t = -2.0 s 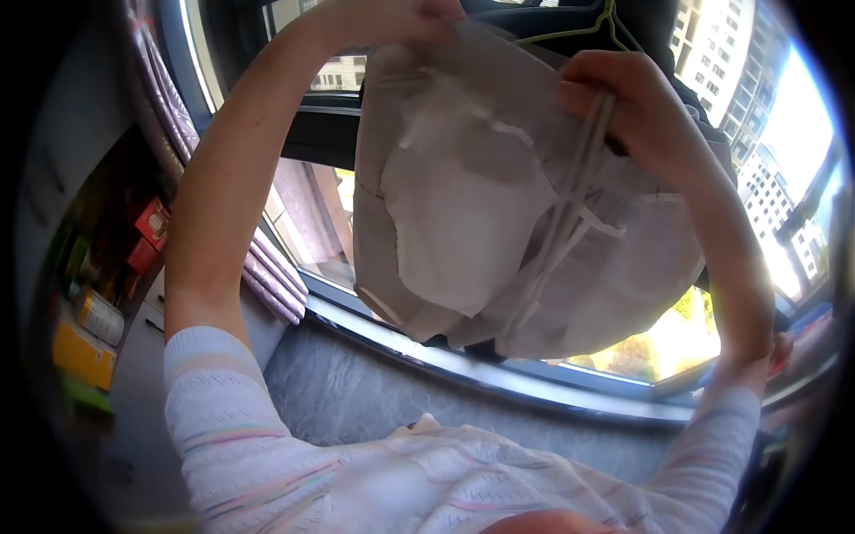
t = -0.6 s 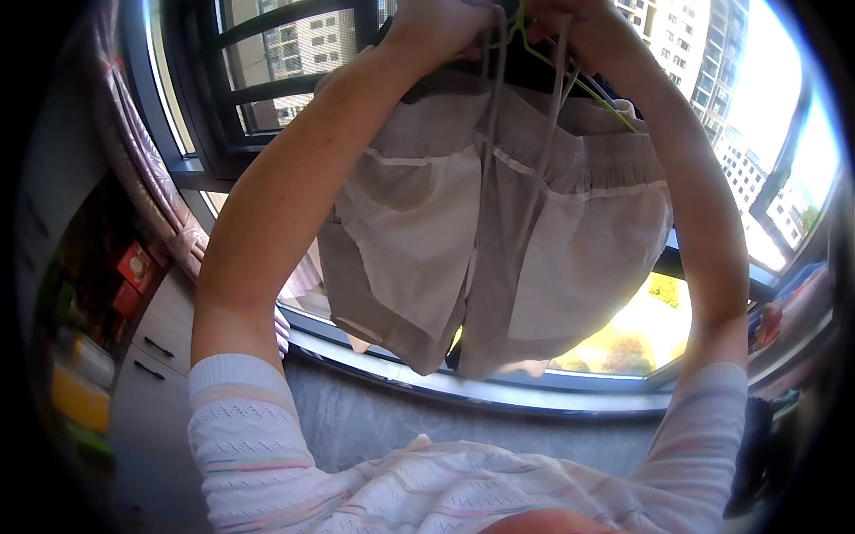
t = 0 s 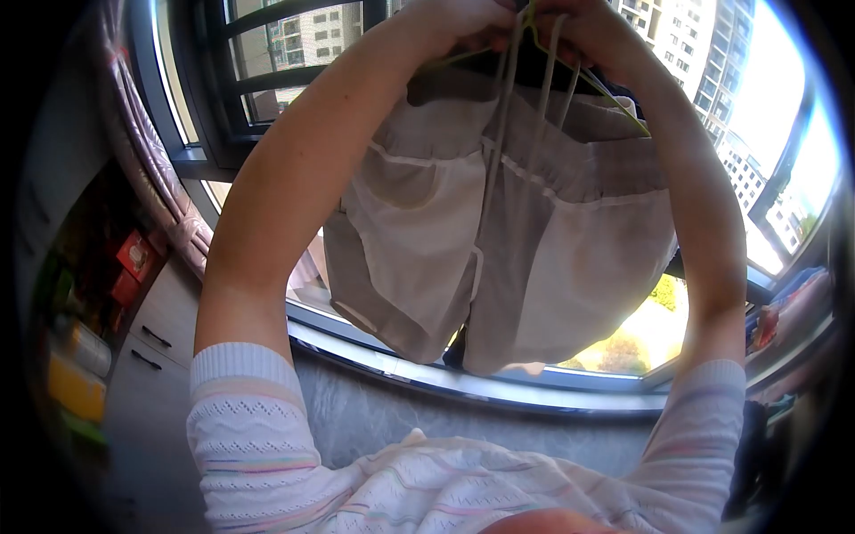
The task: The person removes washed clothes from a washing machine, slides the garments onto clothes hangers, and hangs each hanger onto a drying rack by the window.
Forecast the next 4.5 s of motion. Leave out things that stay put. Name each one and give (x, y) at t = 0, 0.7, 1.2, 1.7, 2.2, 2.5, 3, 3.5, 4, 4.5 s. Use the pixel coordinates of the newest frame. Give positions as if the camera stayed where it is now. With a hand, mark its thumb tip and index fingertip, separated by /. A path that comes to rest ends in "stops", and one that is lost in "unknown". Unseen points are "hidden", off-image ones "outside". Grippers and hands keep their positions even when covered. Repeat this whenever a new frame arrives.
beige drawstring shorts: (497, 220) (488, 215) (506, 264) (501, 227) (498, 230) (497, 229) (493, 232) (496, 231) (485, 230) (489, 226)
left hand: (521, 20)/(519, 22) (557, 17)/(547, 5) (597, 171)/(575, 150) (516, 6)/(526, 10) (553, 6)/(548, 12) (548, 7)/(542, 10) outside outside (280, 25)/(298, 17) (314, 92)/(303, 95)
right hand: (533, 16)/(531, 27) (577, 27)/(574, 23) (603, 13)/(598, 56) outside/(577, 8) outside/(546, 1) outside (553, 54)/(550, 47) (563, 61)/(550, 47) (554, 71)/(538, 61) (631, 47)/(618, 43)

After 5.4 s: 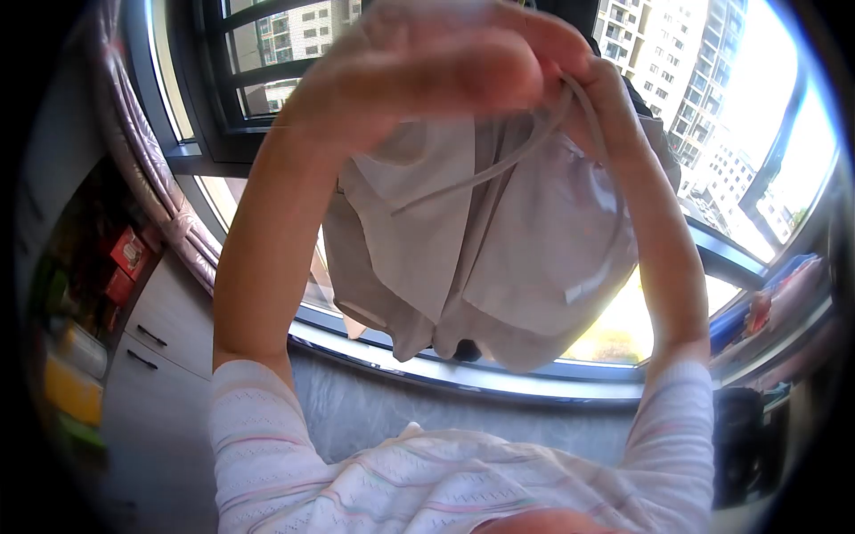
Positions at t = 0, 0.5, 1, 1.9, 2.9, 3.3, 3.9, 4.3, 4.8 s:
beige drawstring shorts: (484, 214) (486, 210) (486, 197) (487, 198) stops
left hand: (536, 110)/(565, 66) (542, 35)/(540, 31) (512, 12)/(526, 22) outside (535, 27)/(533, 29) (542, 21)/(528, 25) (535, 15)/(532, 27) outside (514, 13)/(513, 6)
right hand: (525, 80)/(513, 62) (567, 15)/(540, 2) (585, 125)/(553, 107) outside (537, 9)/outside (542, 11)/outside outside (541, 20)/(533, 13) (513, 11)/outside

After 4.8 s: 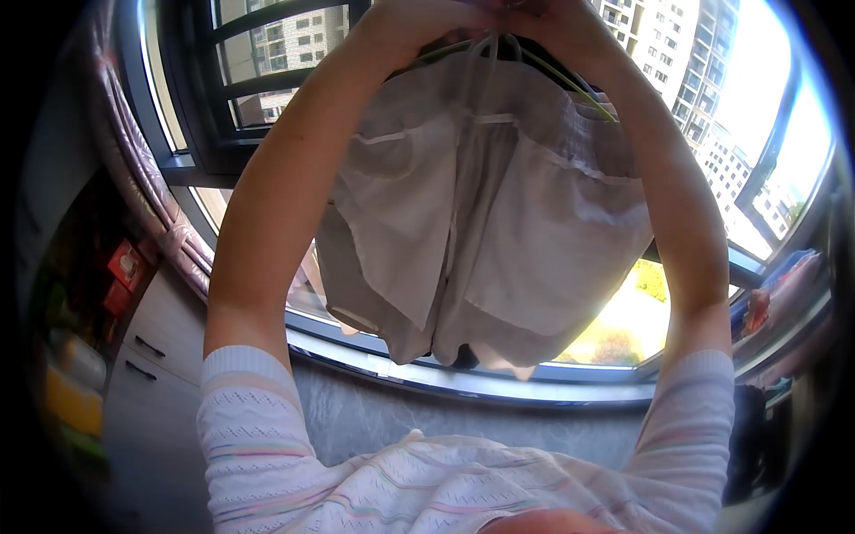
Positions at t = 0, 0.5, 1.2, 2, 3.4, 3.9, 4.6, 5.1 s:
beige drawstring shorts: (478, 207) (476, 207) (475, 208) (476, 206) (471, 193) (472, 204) (470, 215) (447, 266)
left hand: (492, 15)/(491, 9) outside (489, 3)/outside (393, 52)/(390, 38) (330, 76)/(330, 63) (329, 73)/(333, 72) (287, 100)/(299, 99) (294, 203)/(299, 190)
right hand: (493, 14)/outside outside outside (628, 99)/(625, 98) (665, 125)/(654, 116) (668, 121)/(653, 119) (665, 150)/(648, 145) (641, 236)/(629, 230)

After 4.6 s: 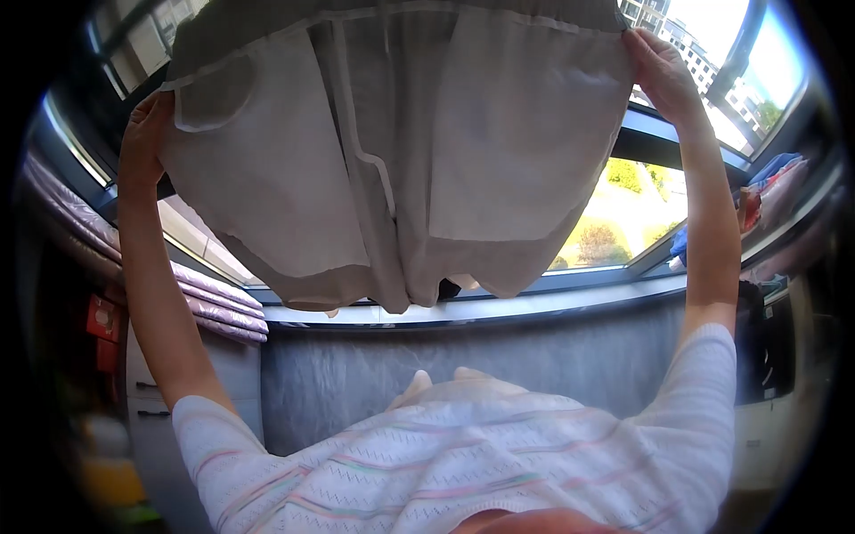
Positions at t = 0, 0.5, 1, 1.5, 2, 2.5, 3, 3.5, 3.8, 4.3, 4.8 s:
beige drawstring shorts: (401, 147) (395, 208) (405, 228) (400, 235) (389, 204) (461, 221) stops
left hand: (169, 92)/(184, 84) (216, 192)/(218, 176) (210, 205)/(213, 190) (243, 238)/(245, 225) (238, 234)/(242, 221) (339, 366)/(340, 366) (609, 352)/(606, 352) (684, 344)/(682, 344) (702, 367)/(700, 368) (723, 385)/(721, 386) (722, 395)/(721, 396)
right hand: (632, 37)/(610, 33) (617, 135)/(600, 129) (641, 135)/(623, 125) (599, 185)/(586, 179) (588, 205)/(584, 196) (628, 412)/(625, 412) (678, 444)/(674, 444) (674, 490)/(671, 492) (708, 473)/(705, 475) (755, 393)/(753, 395) (749, 372)/(747, 371)

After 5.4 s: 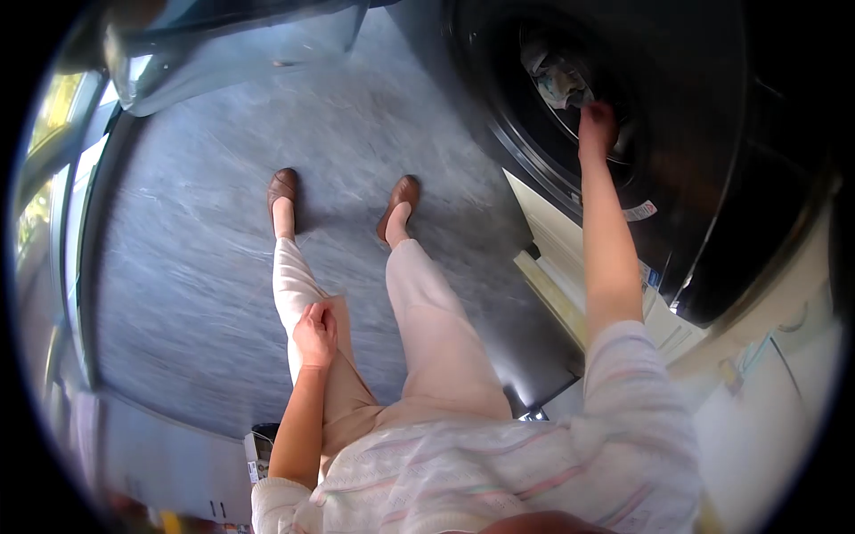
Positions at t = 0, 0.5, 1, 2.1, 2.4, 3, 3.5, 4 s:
gray underwear: (577, 96) (513, 271) (474, 417) hidden hidden outside outside outside
left hand: (327, 312)/(330, 307) (320, 302)/(323, 292) (385, 339)/(406, 329) unknown
right hand: (581, 108)/(587, 104) (655, 289)/(660, 276) (691, 431)/(697, 404) unknown

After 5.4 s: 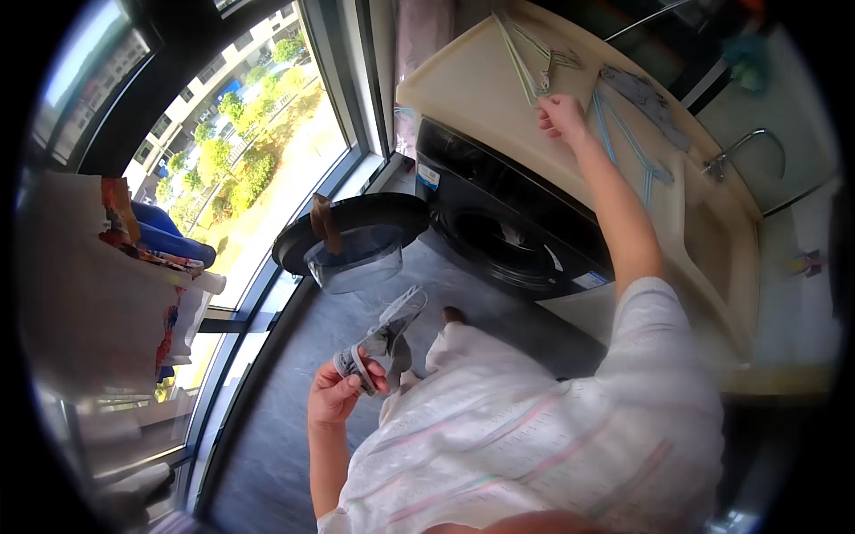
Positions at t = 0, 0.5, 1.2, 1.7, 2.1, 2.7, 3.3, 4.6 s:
gray underwear: (385, 340) (405, 295) (412, 281) (410, 276) (418, 284) (372, 307) (288, 351) (218, 418)
white wire hanger: (532, 60) (529, 65) (540, 61) (526, 47) (483, 82) (482, 73) (429, 149) (215, 345)
left hand: (356, 382)/(362, 355) (376, 335)/(378, 316) (376, 312)/(383, 299) (379, 309)/(386, 297) (383, 314)/(390, 304) (358, 338)/(367, 327) (256, 364)/(262, 339) (211, 444)/(207, 426)
right hand: (536, 102)/(538, 114) (542, 75)/(544, 82) (562, 72)/(562, 72) (526, 55)/(528, 56) (483, 105)/(487, 105) (494, 79)/(499, 80) (428, 49)/(414, 55) (194, 355)/(214, 343)

